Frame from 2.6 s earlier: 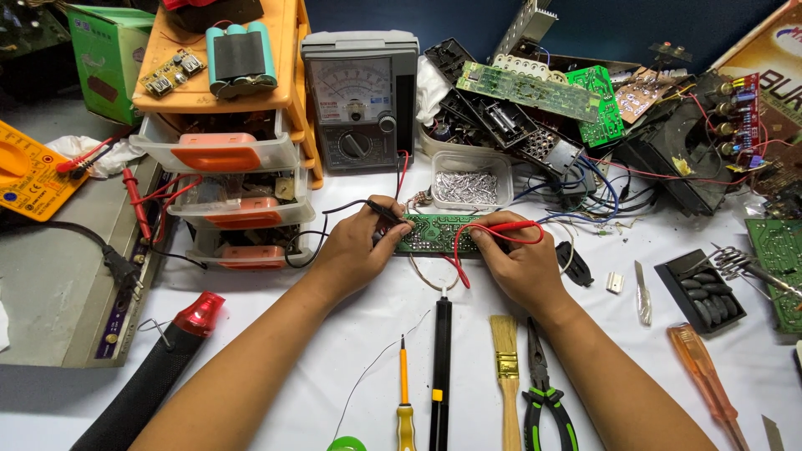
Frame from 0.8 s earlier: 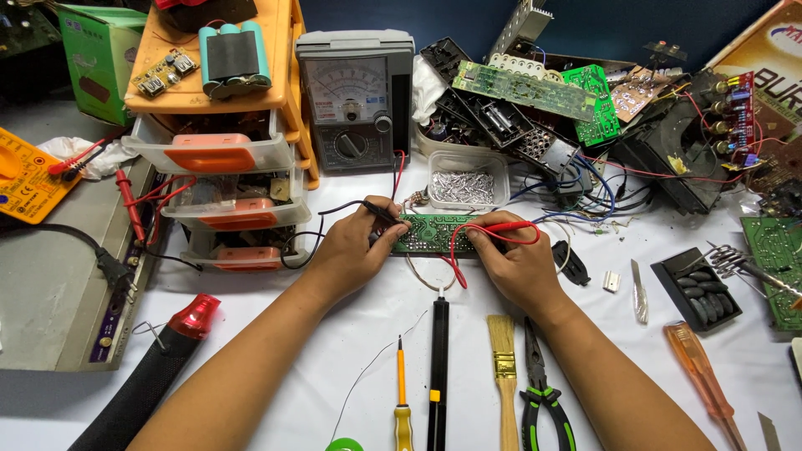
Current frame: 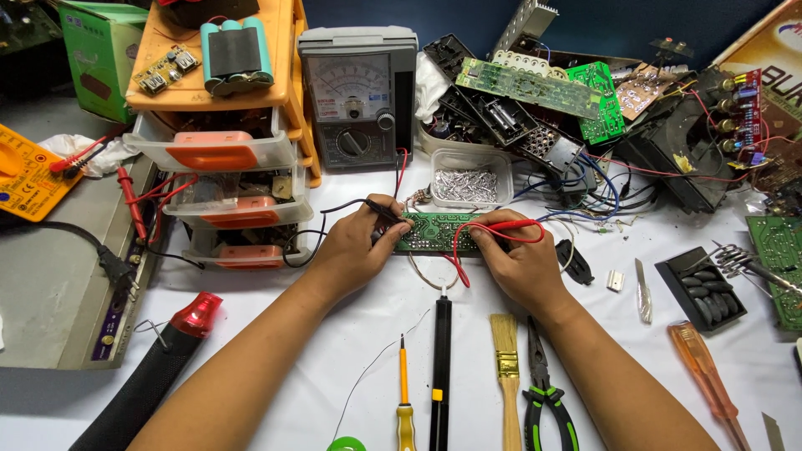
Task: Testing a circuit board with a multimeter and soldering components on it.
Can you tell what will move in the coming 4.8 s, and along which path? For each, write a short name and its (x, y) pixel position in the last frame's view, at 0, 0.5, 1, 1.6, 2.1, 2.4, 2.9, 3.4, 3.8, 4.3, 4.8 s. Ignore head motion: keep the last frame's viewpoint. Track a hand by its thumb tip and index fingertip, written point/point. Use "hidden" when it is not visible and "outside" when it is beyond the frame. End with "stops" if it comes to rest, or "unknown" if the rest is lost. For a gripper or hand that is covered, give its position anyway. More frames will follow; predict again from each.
red multimeter probe: (509, 224) (510, 222) (499, 224) (497, 224) stops

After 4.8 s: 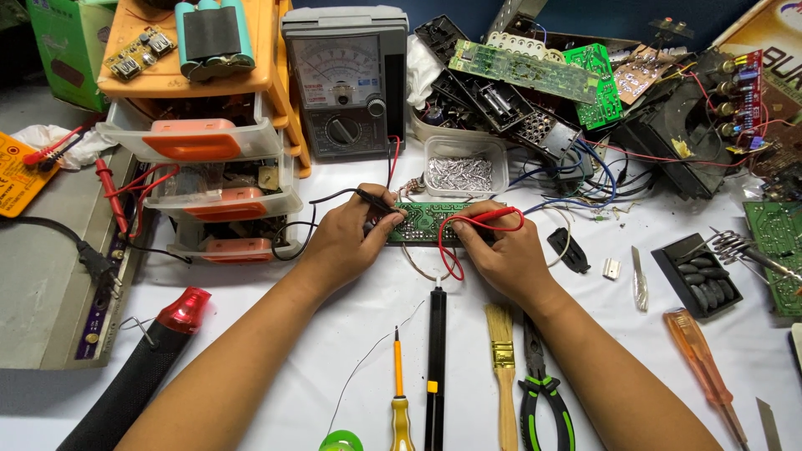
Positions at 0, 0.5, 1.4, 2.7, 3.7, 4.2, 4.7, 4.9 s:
red multimeter probe: (487, 214) (488, 215) (494, 211) (487, 215) (487, 215) (488, 215) (519, 203) (527, 203)
right hand: (460, 223)/(457, 216) (460, 223)/(456, 215) (463, 219)/(459, 214) (457, 224)/(454, 218) (455, 224)/(454, 218) (454, 221)/(450, 215) (481, 203)/(478, 193) (484, 195)/(487, 184)

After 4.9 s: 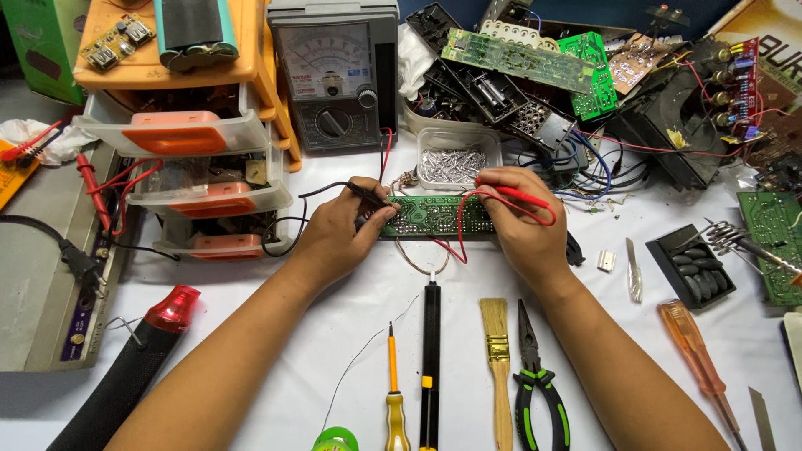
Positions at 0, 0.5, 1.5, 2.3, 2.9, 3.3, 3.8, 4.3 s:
red multimeter probe: (521, 195) (504, 202) (500, 201) (498, 203) (499, 203) (499, 204) (484, 205) (481, 205)
right hand: (478, 188)/(481, 176) (466, 202)/(467, 190) (469, 207)/(464, 197) (469, 208)/(465, 200) (469, 208)/(465, 201) (470, 208)/(466, 201) (455, 208)/(453, 198) (452, 209)/(450, 197)

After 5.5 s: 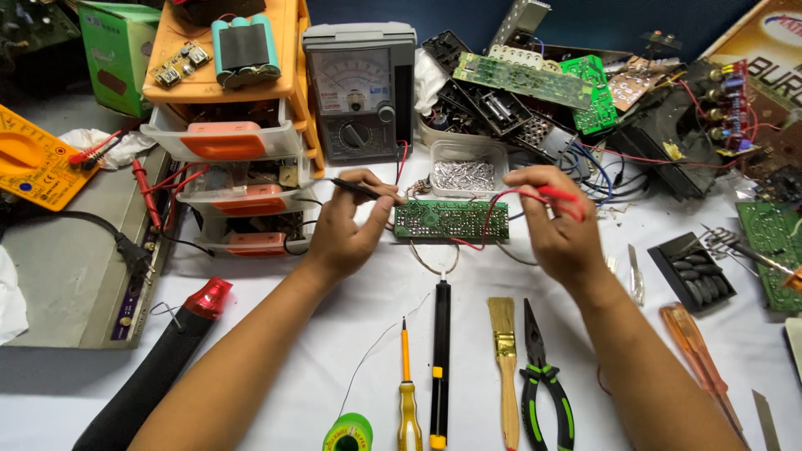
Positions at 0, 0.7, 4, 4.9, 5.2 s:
black multimeter probe: (358, 189) (339, 281) (367, 290) stops
red multimeter probe: (554, 193) (504, 322) (467, 362) stops
orange soldering iron: (791, 274) (791, 274) (767, 257) (682, 229) outside
left hand: (390, 201)/(377, 187) (338, 304)/(331, 272) (221, 334)/(233, 312) (410, 333)/(399, 312) (391, 328)/(386, 322)
right hand: (524, 186)/(509, 182) (527, 370)/(513, 336) (785, 285)/(772, 275) (696, 221)/(685, 218) outside

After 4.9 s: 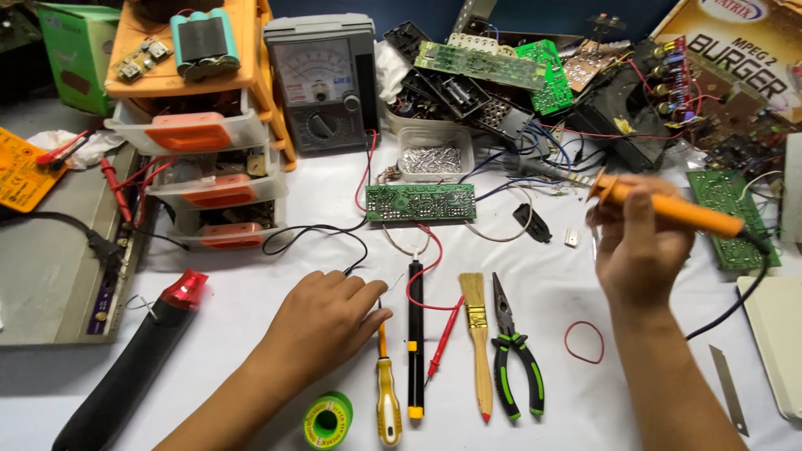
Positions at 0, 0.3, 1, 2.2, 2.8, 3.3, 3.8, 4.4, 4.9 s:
orange soldering iron: (630, 197) (758, 83) (536, 183) (509, 203) stops
green spool of solder wire: (327, 421) (327, 421) (338, 315) (338, 291) stops
left hand: (387, 313)/(376, 294) (371, 312)/(366, 306) (374, 202)/(378, 202) (384, 192)/(384, 192) (385, 193)/(389, 188) stops
right hand: (641, 187)/(633, 186) (786, 87)/(755, 86) (541, 171)/(530, 174) (512, 196)/(504, 197) stops

